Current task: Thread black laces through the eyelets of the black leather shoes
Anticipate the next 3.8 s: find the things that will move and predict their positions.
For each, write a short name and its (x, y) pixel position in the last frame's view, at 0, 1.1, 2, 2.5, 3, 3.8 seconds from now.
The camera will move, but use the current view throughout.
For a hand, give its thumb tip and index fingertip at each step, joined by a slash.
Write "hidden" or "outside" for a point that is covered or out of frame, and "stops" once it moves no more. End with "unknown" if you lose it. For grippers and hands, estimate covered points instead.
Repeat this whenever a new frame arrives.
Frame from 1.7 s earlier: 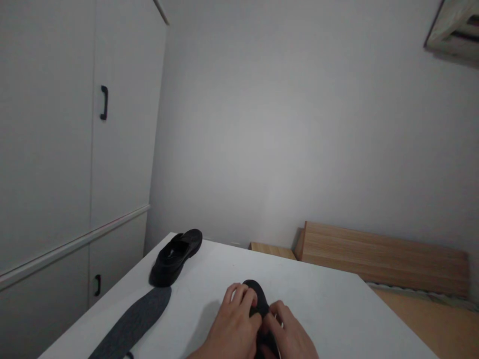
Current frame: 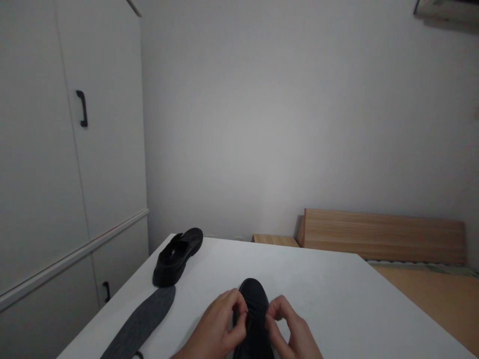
black shoelace: (257, 318) (265, 314) (257, 313) (269, 309) (246, 319) (251, 309)
left hand: (243, 318)/(244, 320) (248, 289)/(242, 289) (249, 293)/(245, 296) (250, 289)/(247, 297) (226, 310)/(227, 322) (237, 299)/(243, 302)
right hand: (266, 315)/(268, 324) (277, 292)/(280, 302) (269, 299)/(271, 307) (286, 294)/(284, 301) (248, 349)/(250, 342) (270, 303)/(261, 311)

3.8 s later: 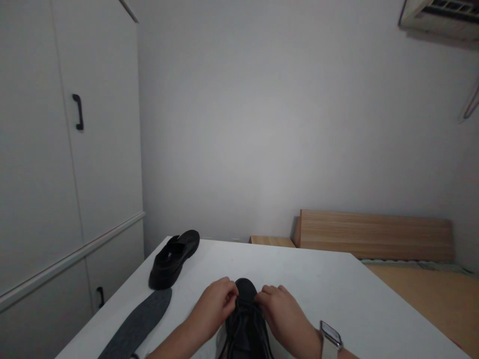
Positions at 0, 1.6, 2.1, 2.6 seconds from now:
black shoelace: (246, 308) (237, 345) (220, 358) (131, 331)
left hand: (232, 299)/(238, 302) (252, 340)/(272, 334) (233, 338)/(248, 310) (144, 304)/(144, 311)
right hand: (265, 302)/(256, 310) (244, 306)/(236, 295) (222, 327)/(224, 323) (203, 342)/(213, 332)

